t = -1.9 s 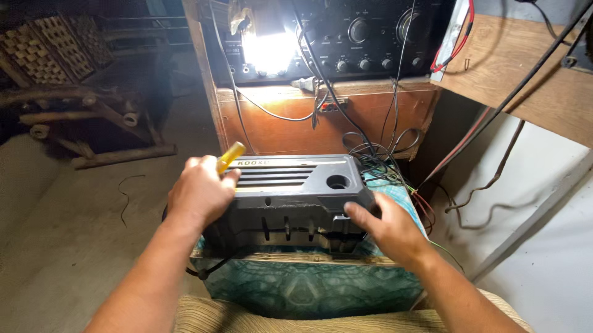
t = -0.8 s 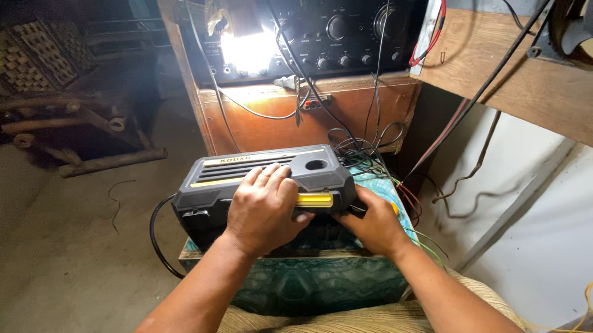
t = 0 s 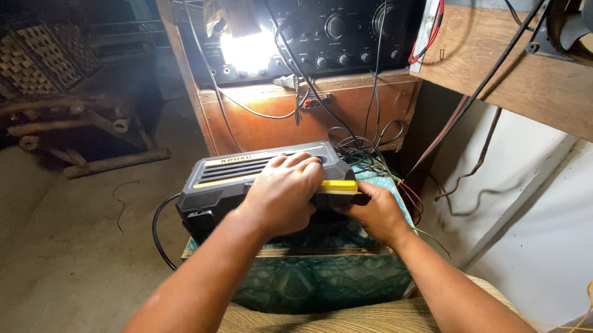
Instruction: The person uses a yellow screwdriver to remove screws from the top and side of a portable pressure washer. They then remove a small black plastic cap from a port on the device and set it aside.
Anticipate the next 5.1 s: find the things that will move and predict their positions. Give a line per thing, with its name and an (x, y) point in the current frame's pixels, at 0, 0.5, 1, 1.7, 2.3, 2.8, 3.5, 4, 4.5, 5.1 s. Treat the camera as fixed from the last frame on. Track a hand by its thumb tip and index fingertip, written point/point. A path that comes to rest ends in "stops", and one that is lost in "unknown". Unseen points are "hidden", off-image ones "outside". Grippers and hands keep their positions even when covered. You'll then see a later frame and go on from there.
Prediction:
yellow-handled screwdriver: (326, 187) (330, 177) (328, 181) (328, 165) (326, 172) (321, 164) (328, 160) (327, 161) (328, 168) (327, 161)
left hand: (310, 204)/(313, 183) (312, 204)/(315, 181) (316, 206)/(318, 180) (316, 198)/(316, 169) (321, 202)/(314, 175) (326, 178)/(306, 167) (331, 173)/(317, 169) (329, 176)/(314, 173) (333, 188)/(315, 171) (324, 205)/(312, 164)
right hand: (336, 207)/(336, 189) (340, 208)/(338, 194) (349, 204)/(343, 185) (347, 204)/(341, 196) (349, 200)/(343, 194) (349, 205)/(342, 200) (346, 204)/(341, 201) (345, 205)/(343, 201) (345, 206)/(340, 199) (341, 201)/(337, 194)

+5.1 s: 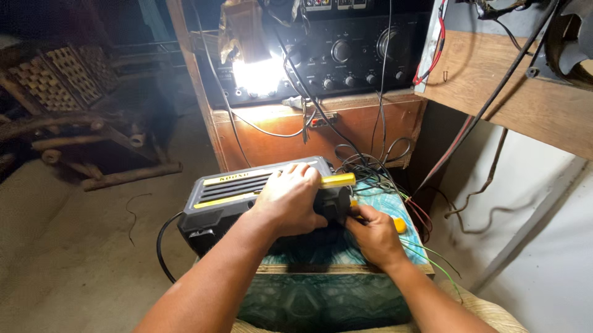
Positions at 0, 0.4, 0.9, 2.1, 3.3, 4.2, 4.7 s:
grey and black portable pressure washer: (264, 209) (262, 210) (263, 208) (259, 208) (252, 200) (258, 209) (256, 210)
yellow-handled screwdriver: (327, 181) (327, 178) (333, 179) (325, 189) (309, 164) (318, 204) (316, 215)
left hand: (325, 226)/(313, 184) (324, 223)/(311, 183) (329, 222)/(318, 183) (314, 234)/(314, 171) (296, 201)/(298, 163) (314, 222)/(312, 180) (304, 219)/(313, 185)
right hand: (343, 220)/(339, 213) (341, 217)/(338, 211) (342, 217)/(340, 214) (339, 210)/(334, 205) (319, 191)/(321, 187) (344, 188)/(330, 197) (331, 182)/(319, 201)

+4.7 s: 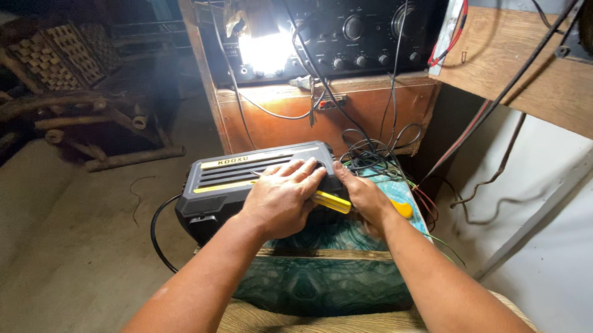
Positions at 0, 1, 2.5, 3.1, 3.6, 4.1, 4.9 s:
grey and black portable pressure washer: (261, 192) (273, 197) (276, 193) (273, 196) (270, 194) (273, 192) (278, 196)
yellow-handled screwdriver: (322, 199) (200, 168) (181, 183) (181, 180) (199, 112) (218, 142) (237, 155)
left hand: (311, 203)/(320, 169) (205, 180)/(207, 175) (207, 174)/(214, 193) (209, 174)/(216, 189) (215, 129)/(184, 126) (225, 142)/(208, 148) (234, 162)/(226, 158)
right hand: (339, 166)/(325, 185) (328, 161)/(313, 179) (336, 169)/(324, 188) (332, 166)/(322, 186) (330, 169)/(316, 185) (332, 165)/(322, 181) (371, 166)/(360, 164)

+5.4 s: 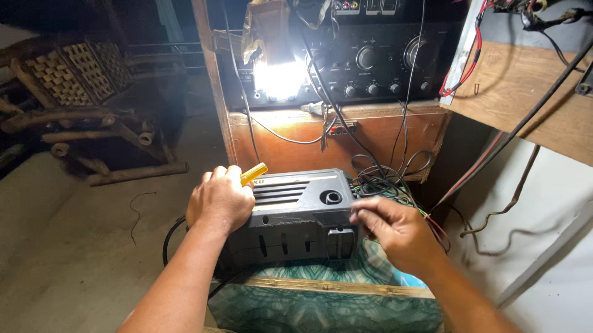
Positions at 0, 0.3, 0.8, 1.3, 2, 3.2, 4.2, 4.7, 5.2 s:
yellow-handled screwdriver: (249, 176) (251, 178) (250, 178) (249, 175) (185, 191) (212, 170) (285, 174) (285, 173) (321, 154)
small metal screw: (353, 216) (340, 229) (329, 233) hidden hidden hidden hidden hidden hidden
left hand: (245, 184)/(238, 181) (247, 185)/(239, 180) (245, 185)/(239, 180) (249, 184)/(241, 180) (198, 189)/(207, 194) (217, 179)/(215, 186) (276, 181)/(271, 178) (273, 180)/(271, 180) (342, 165)/(329, 179)
right hand: (362, 217)/(352, 208) (350, 233)/(340, 223) (336, 240)/(333, 229) (332, 225)/(331, 189) (227, 261)/(229, 199) (234, 259)/(223, 202) (336, 196)/(324, 188) (338, 197)/(331, 195) (342, 194)/(335, 192)

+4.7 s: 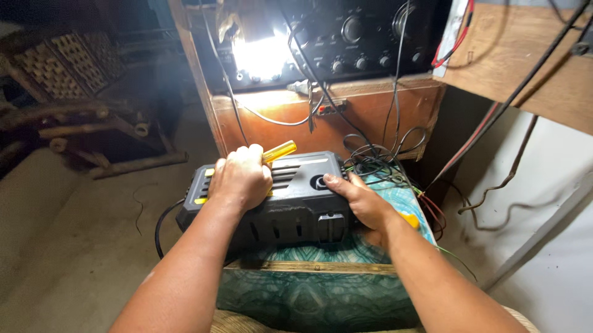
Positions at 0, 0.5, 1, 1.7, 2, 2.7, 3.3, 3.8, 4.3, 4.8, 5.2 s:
grey and black portable pressure washer: (267, 201) (274, 203) (268, 202) (265, 206) (265, 204) (257, 220) stops
yellow-handled screwdriver: (272, 154) (307, 131) (318, 160) (319, 159) (313, 159) (324, 155) (328, 160) (337, 161) (348, 164) (349, 161) (353, 173)
left hand: (261, 163)/(259, 162) (328, 142)/(316, 158) (334, 175)/(323, 172) (334, 171)/(323, 171) (328, 175)/(317, 184) (340, 174)/(328, 176) (335, 182)/(324, 179) (345, 167)/(343, 160) (359, 179)/(347, 160) (352, 174)/(351, 160) (356, 185)/(361, 169)
right hand: (327, 176)/(322, 175) (331, 173)/(326, 171) (331, 175)/(335, 169) (327, 175)/(332, 170) (328, 174)/(341, 171) (329, 144)/(317, 119) (331, 150)/(313, 138) (331, 155)/(317, 125) (329, 157)/(345, 147) (339, 154)/(348, 141) (352, 158)/(335, 133)

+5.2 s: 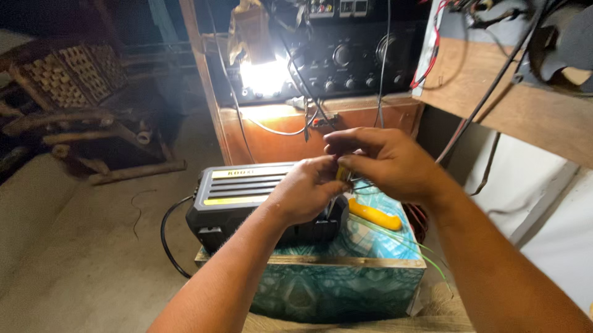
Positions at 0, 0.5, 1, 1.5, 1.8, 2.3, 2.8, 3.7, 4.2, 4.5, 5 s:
left hand: (344, 186)/(348, 173) (345, 190)/(343, 184) (343, 183)/(343, 170) (345, 187)/(346, 177) (341, 196)/(339, 192) (336, 187)/(336, 178) (338, 192)/(340, 185) (341, 175)/(338, 171) (341, 179)/(338, 173) (342, 192)/(343, 188) (336, 176)/(332, 174)
right hand: (340, 162)/(327, 142) (325, 159)/(344, 159) (330, 162)/(342, 154) (339, 170)/(341, 154) (329, 170)/(342, 156) (322, 159)/(338, 150) (345, 166)/(333, 151) (328, 158)/(338, 150) (332, 162)/(332, 152) (329, 170)/(323, 157) (327, 163)/(343, 156)

